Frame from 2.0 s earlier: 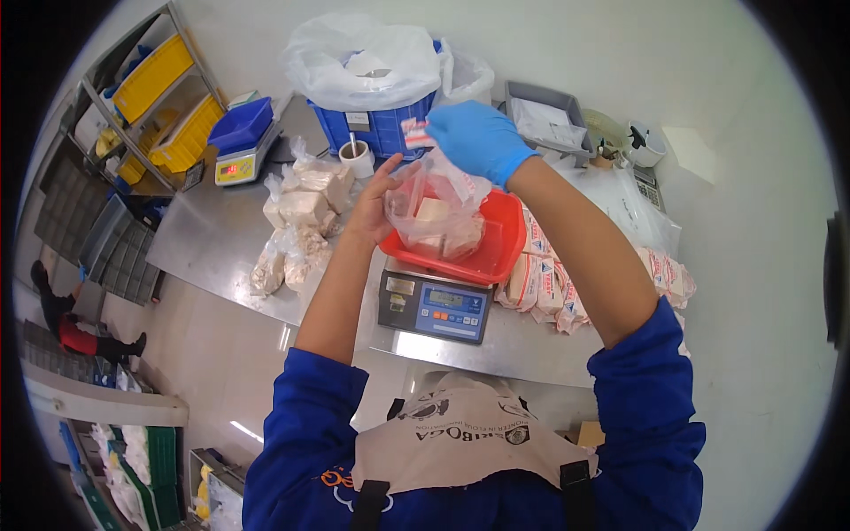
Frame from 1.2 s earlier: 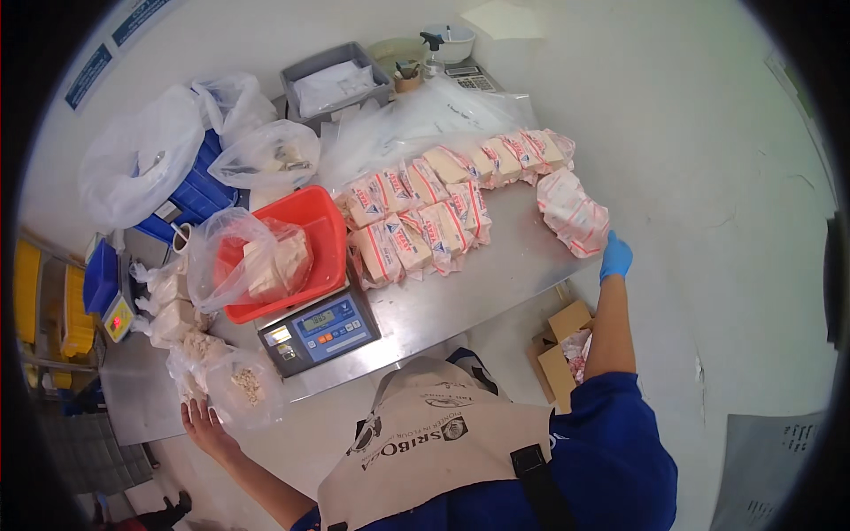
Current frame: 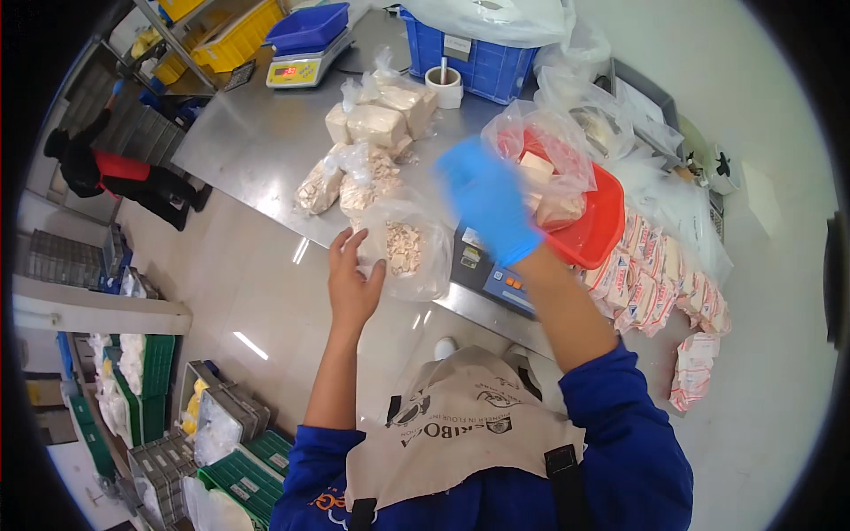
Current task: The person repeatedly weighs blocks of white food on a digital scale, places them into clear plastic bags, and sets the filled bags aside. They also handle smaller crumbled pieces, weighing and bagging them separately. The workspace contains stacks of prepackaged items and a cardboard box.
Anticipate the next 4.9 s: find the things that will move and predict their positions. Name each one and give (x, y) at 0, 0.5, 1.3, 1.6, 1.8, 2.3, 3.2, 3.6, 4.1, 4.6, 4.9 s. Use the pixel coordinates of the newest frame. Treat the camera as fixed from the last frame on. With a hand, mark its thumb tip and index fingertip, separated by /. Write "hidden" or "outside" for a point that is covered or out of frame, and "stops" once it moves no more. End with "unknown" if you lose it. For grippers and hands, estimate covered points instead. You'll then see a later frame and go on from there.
clear bag of yeast blocks: (545, 170) (545, 170) (545, 170) (545, 170) (545, 170) (526, 173) (308, 322) (283, 354) (440, 297) (353, 263) (378, 359)
small pieces of crumbled yeast: (463, 204) (514, 178) (472, 193) (399, 240) hidden hidden hidden hidden hidden hidden hidden
left hand: (381, 264)/(366, 232) (365, 290)/(353, 268) (333, 303)/(322, 286) (337, 292)/(326, 272) (343, 281)/(334, 261) (478, 182)/(454, 165) outside/(157, 61) (237, 170)/(327, 117) (452, 272)/(463, 253) (320, 197)/(312, 215) (301, 252)/(312, 228)
right hand: (456, 177)/(454, 168) (510, 202)/(510, 198) (472, 208)/(458, 197) (398, 264)/(397, 261) (400, 262)/(397, 253) (552, 146)/(556, 142) (400, 78)/(409, 4) (118, 305)/(179, 238) (348, 53)/(385, 53) (385, 262)/(371, 253) (349, 318)/(329, 316)

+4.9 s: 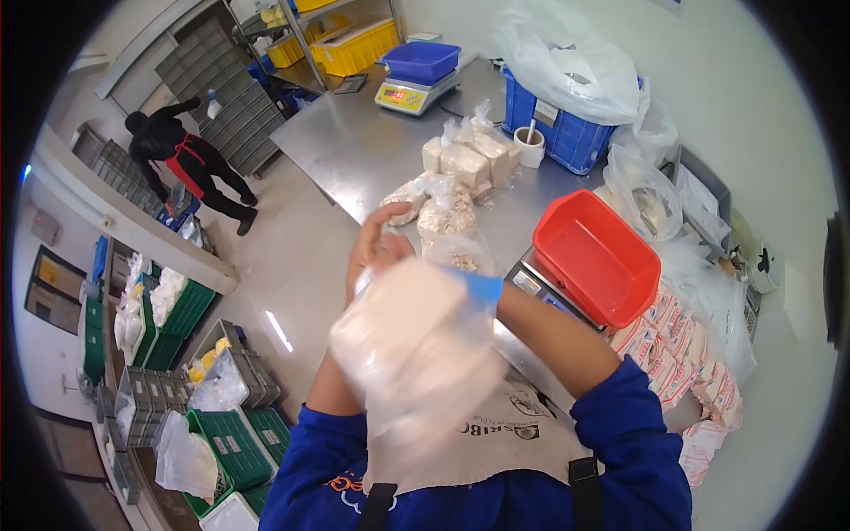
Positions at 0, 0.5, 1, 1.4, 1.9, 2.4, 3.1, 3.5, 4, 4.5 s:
clear bag of yeast blocks: (414, 339) (378, 266) (392, 246) (411, 357) (360, 215) (411, 174) stops
clear plastic bag: hidden hidden hidden hidden hidden hidden (717, 311) (747, 295) (591, 350) (516, 362)
left hand: (382, 238)/(392, 225) (390, 253)/(393, 256) (378, 261)/(388, 259) (369, 306)/(389, 297) (320, 171)/(327, 163) (390, 168)/(389, 168) (524, 245)/(527, 237) (681, 324)/(687, 310) (562, 350)/(562, 333) (447, 368)/(442, 350)
right hand: (400, 304)/(383, 301) (394, 277)/(395, 240) (397, 246)/(400, 212) (374, 307)/(383, 297) (467, 263)/(470, 243) (624, 382)/(626, 377) (711, 332)/(714, 336) (741, 314)/(743, 314) (636, 392)/(634, 369) (573, 356)/(569, 358)

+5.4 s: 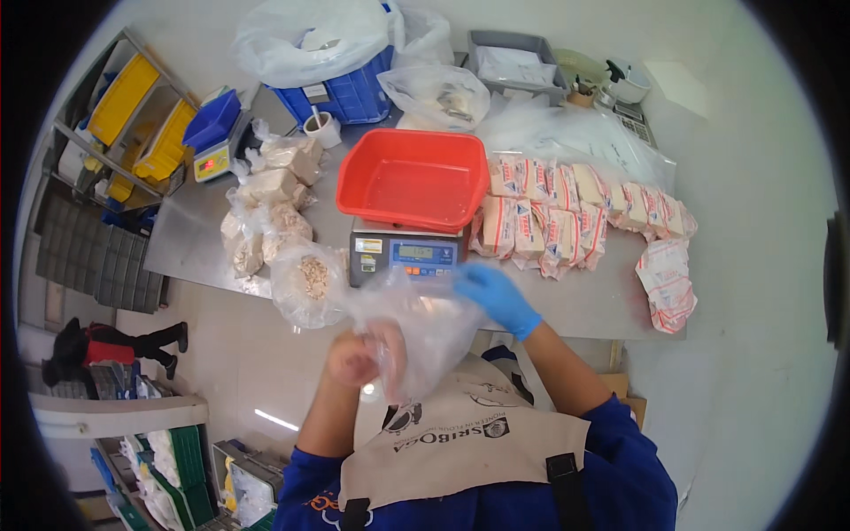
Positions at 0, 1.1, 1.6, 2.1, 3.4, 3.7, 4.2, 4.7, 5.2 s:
clear plastic bag: (414, 332) (443, 171) (439, 170) (439, 170) (439, 170) (414, 174) (395, 173) (407, 166) (407, 166)
cream yeast block: hidden (603, 228) (588, 237) (610, 260) (536, 234) (399, 183) (398, 169) stops
red and white yeast wrapper: (591, 235) (591, 235) (588, 237) (617, 272) (611, 268) (611, 268) (611, 268) (605, 302) (615, 198)
left hand: (356, 341)/(392, 335) (401, 195)/(390, 141) (484, 266)/(487, 242) (609, 263)/(606, 243) (410, 193)/(404, 167) (371, 214)/(375, 157) (373, 194)/(355, 153) (549, 317)/(569, 315) (487, 220)/(483, 208)
right hand: (459, 282)/(451, 275) (410, 196)/(404, 187) (600, 225)/(606, 226) (607, 293)/(602, 301) (547, 228)/(521, 203) (408, 161)/(395, 169) (467, 148)/(449, 141) (608, 320)/(615, 311) (634, 221)/(627, 211)

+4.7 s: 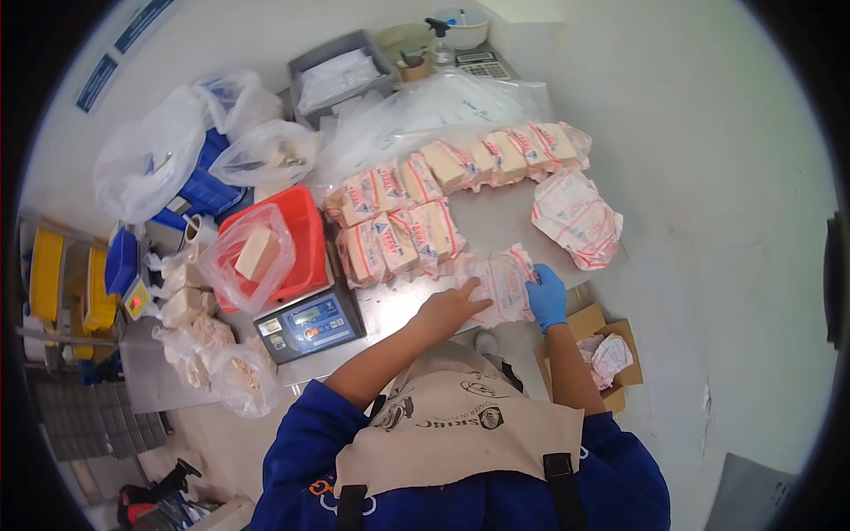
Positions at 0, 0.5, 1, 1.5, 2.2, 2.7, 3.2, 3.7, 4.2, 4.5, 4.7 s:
red and white yeast wrapper: (498, 285) (378, 230) (139, 327) (577, 138) (595, 243) (639, 302) (621, 349) (644, 323) (644, 323) hidden hidden
pile of empty yeast wrappers: (580, 224) (580, 224) (580, 224) (580, 224) (580, 251) (631, 307) (617, 354) (645, 325) (645, 325) hidden hidden
clear plastic bag: hidden hidden hidden hidden hidden hidden hidden (471, 106) (493, 97) (521, 50) (507, 66)
left hand: (459, 314)/(480, 303) (332, 271)/(323, 264) (247, 283)/(215, 268) (402, 272)/(392, 244) (570, 268)/(560, 266) (565, 243)/(573, 218) (534, 246)/(537, 225) (453, 116)/(444, 108) (456, 72)/(452, 71) (490, 1)/(495, 9) (386, 33)/(393, 27)
right hand: (533, 283)/(539, 269) (494, 186)/(484, 178) (230, 227)/(207, 225) (609, 177)/(622, 148) (572, 275)/(591, 242) (625, 311)/(628, 316) (630, 339)/(637, 339) (568, 240)/(573, 219) (573, 243)/(577, 224) (532, 158)/(542, 132) (507, 133)/(498, 110)

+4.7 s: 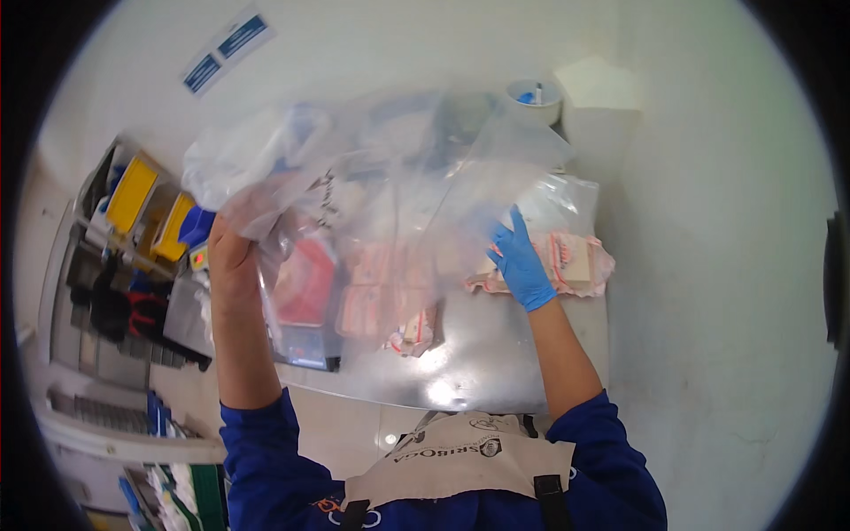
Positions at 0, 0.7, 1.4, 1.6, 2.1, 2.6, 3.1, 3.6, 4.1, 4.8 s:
clear plastic bag: (385, 212) (378, 357) (410, 398) (409, 392) (408, 350) (348, 339) (371, 278) (371, 278) (400, 255) (464, 328)
cream yeast block: (419, 315) (419, 315) (419, 315) (419, 315) (419, 315) (419, 315) (456, 334) (516, 348) (499, 349) (462, 338)
red and white yeast wrapper: (412, 323) (412, 323) (412, 323) (412, 323) (412, 323) (412, 323) (462, 338) (512, 352) (488, 352) (482, 336)
left hand: (262, 204)/(289, 182) (418, 375)/(415, 363) (369, 405)/(385, 389) (359, 397)/(384, 388) (389, 362)/(352, 324) (321, 381)/(319, 356) (404, 356)/(392, 327) (462, 362)/(469, 344) (389, 328)/(371, 303) (476, 380)/(453, 314)
right hand: (493, 245)/(501, 215) (406, 379)/(427, 371) (463, 367)/(471, 384) (461, 351)/(458, 344) (445, 361)/(448, 362) (448, 325)/(451, 318) (500, 342)/(499, 345) (542, 348)/(525, 333) (526, 345)/(502, 332) (506, 327)/(497, 299)

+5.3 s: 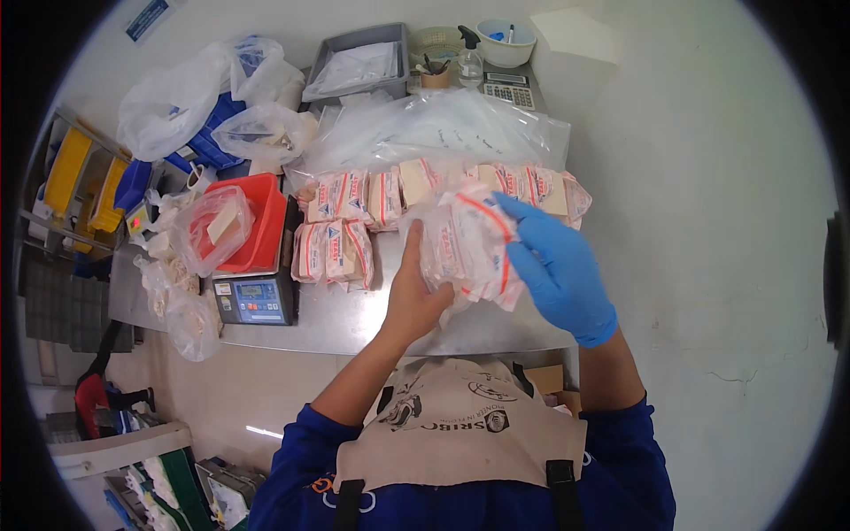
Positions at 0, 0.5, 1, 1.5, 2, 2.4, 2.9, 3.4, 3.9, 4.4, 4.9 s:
clear plastic bag: (436, 252) (455, 257) (472, 274) (465, 277) (449, 263) (436, 263) (454, 293) (449, 247) (354, 145) (407, 148) (407, 148)
cream yeast block: (445, 252) hidden hidden hidden (432, 257) (433, 294) (433, 294) (439, 265) (360, 168) (371, 137) (371, 137)
red and white yeast wrapper: (478, 246) (461, 248) (411, 266) (435, 268) (469, 229) (478, 249) (487, 244) (496, 240) (639, 346) (554, 443) (549, 427)
left hand: (444, 285)/(415, 223) (449, 268)/(423, 216) (457, 283)/(446, 259) (454, 288)/(454, 273) (449, 288)/(447, 262) (434, 260)/(419, 244) (449, 238)/(437, 213) (436, 268)/(428, 226) (331, 67)/(326, 67) (312, 115)/(297, 104) (455, 152)/(444, 141)
right hand: (519, 246)/(517, 233) (440, 214)/(439, 203) (390, 224)/(397, 216) (404, 215)/(413, 209) (500, 156)/(505, 151) (532, 193)/(526, 178) (405, 247)/(403, 241) (575, 186)/(568, 173) (653, 376)/(651, 380) (551, 472)/(547, 473) (541, 448)/(545, 445)

